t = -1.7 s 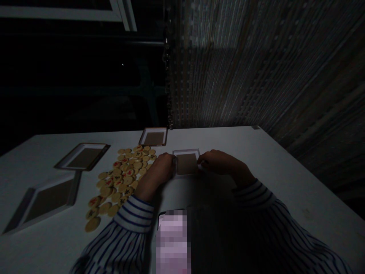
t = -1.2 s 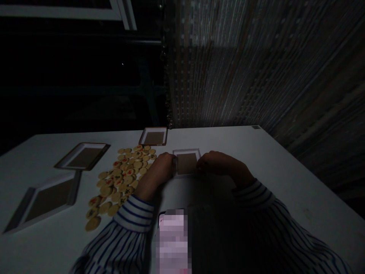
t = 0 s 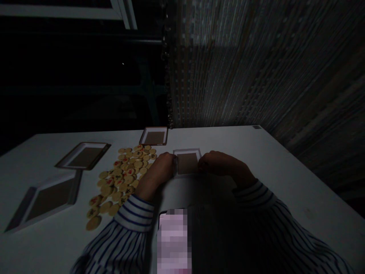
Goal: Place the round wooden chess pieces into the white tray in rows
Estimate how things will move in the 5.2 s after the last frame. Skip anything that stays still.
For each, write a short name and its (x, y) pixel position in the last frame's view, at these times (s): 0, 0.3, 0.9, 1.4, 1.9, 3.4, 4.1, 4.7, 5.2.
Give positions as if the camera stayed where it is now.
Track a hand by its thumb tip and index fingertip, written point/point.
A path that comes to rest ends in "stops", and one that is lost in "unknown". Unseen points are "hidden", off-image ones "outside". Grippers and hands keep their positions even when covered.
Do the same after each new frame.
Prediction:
left hand: (174, 163)/(177, 162) (175, 163)/(178, 163) (174, 164)/(178, 160) (174, 163)/(178, 161) (174, 164)/(178, 160) (168, 154)/(169, 147) (145, 163)/(144, 155) (97, 179)/(100, 171) (64, 195)/(73, 186)
right hand: (204, 168)/(201, 170) (202, 169)/(197, 172) (202, 170)/(198, 173) (202, 170)/(197, 171) (204, 169)/(200, 169) (205, 159)/(203, 161) (202, 158)/(198, 157) (191, 159)/(188, 159) (173, 165)/(171, 164)

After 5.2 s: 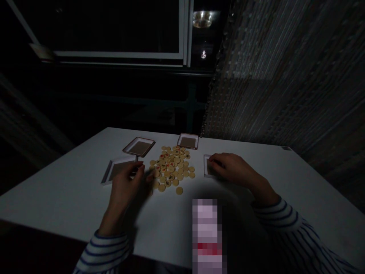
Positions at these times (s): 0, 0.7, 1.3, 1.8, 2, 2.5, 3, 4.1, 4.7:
round wooden chess piece with red character: (149, 179) (149, 179) (150, 179) (150, 179) (150, 178) (145, 173) (147, 174) (161, 170) (178, 166)
left hand: (144, 167)/(143, 164) (145, 175)/(144, 173) (149, 178)/(148, 176) (151, 180)/(150, 176) (150, 179)/(150, 176) (146, 175)/(147, 173) (148, 176)/(146, 173) (163, 173)/(160, 167) (180, 170)/(176, 165)
right hand: (213, 163)/(209, 163) (187, 165)/(186, 166) (168, 167)/(169, 169) (162, 172)/(162, 173) (162, 173)/(163, 174) (164, 172)/(165, 172) (169, 170)/(169, 171) (184, 169)/(179, 167) (200, 166)/(194, 162)

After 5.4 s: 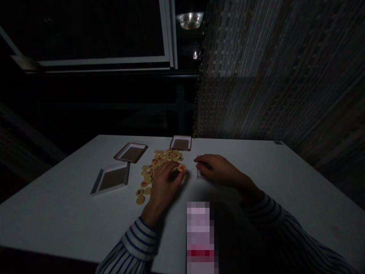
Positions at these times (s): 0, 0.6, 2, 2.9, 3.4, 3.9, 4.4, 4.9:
round wooden chess piece with red character: (182, 168) (188, 164) (201, 164) (202, 164) (203, 164) stops
left hand: (184, 172)/(180, 165) (190, 167)/(187, 161) (202, 166)/(201, 162) (204, 166)/(202, 163) (202, 165)/(202, 163) stops
right hand: (199, 166)/(193, 162) (202, 165)/(196, 160) (206, 161)/(204, 162) (205, 163)/(203, 164) (207, 162)/(203, 163) (205, 166)/(202, 164) (204, 166)/(202, 164) (207, 166)/(204, 166)

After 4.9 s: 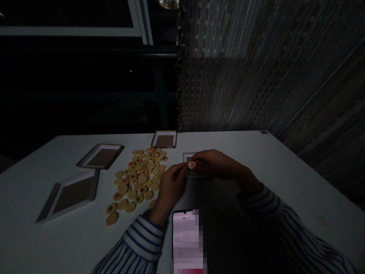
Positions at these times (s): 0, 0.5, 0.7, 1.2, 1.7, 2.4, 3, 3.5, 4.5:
round wooden chess piece with red character: (192, 164) (198, 162) (200, 162) (202, 162) (203, 163) (204, 165) (203, 169) (203, 171) (202, 172)
left hand: (186, 168)/(189, 164) (187, 172)/(188, 166) (187, 173)/(188, 166) (188, 175)/(189, 167) stops
right hand: (193, 167)/(191, 166) (201, 163)/(198, 162) (202, 163)/(200, 162) (204, 163)/(203, 165) (204, 164)/(205, 166) (204, 167)/(208, 171) (203, 171)/(206, 173) stops

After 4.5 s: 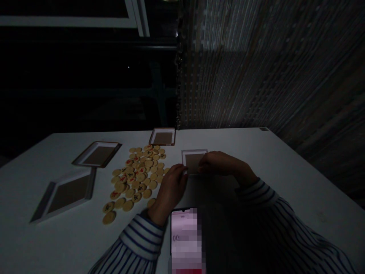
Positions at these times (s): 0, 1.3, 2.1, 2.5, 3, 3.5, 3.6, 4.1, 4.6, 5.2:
left hand: (185, 174)/(188, 168) (186, 175)/(189, 169) (185, 174)/(188, 169) (186, 175)/(188, 169) (185, 174)/(188, 169) (185, 175)/(188, 169) (186, 175)/(188, 169) (185, 172)/(187, 166) (183, 171)/(185, 166) (179, 168)/(180, 163)
right hand: (202, 170)/(205, 172) (203, 171)/(201, 172) (203, 170)/(201, 172) (204, 170)/(201, 172) (205, 169)/(205, 171) (205, 169)/(205, 170) (206, 168)/(206, 169) (207, 159)/(205, 162) (206, 159)/(204, 162) (203, 159)/(198, 159)

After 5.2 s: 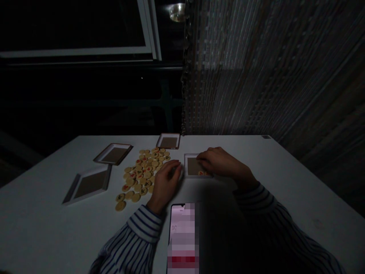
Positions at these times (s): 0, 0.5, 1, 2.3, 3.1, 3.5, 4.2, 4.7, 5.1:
left hand: (180, 168)/(181, 164) (166, 170)/(167, 166) (136, 172)/(137, 167) (114, 185)/(118, 181) (119, 189)/(122, 185) (123, 187)/(126, 184) stops
right hand: (201, 161)/(198, 161) (196, 163)/(192, 162) (192, 164)/(187, 163) (170, 167)/(167, 166) (148, 176)/(149, 177) (141, 178)/(144, 181) (133, 182)/(134, 183) stops

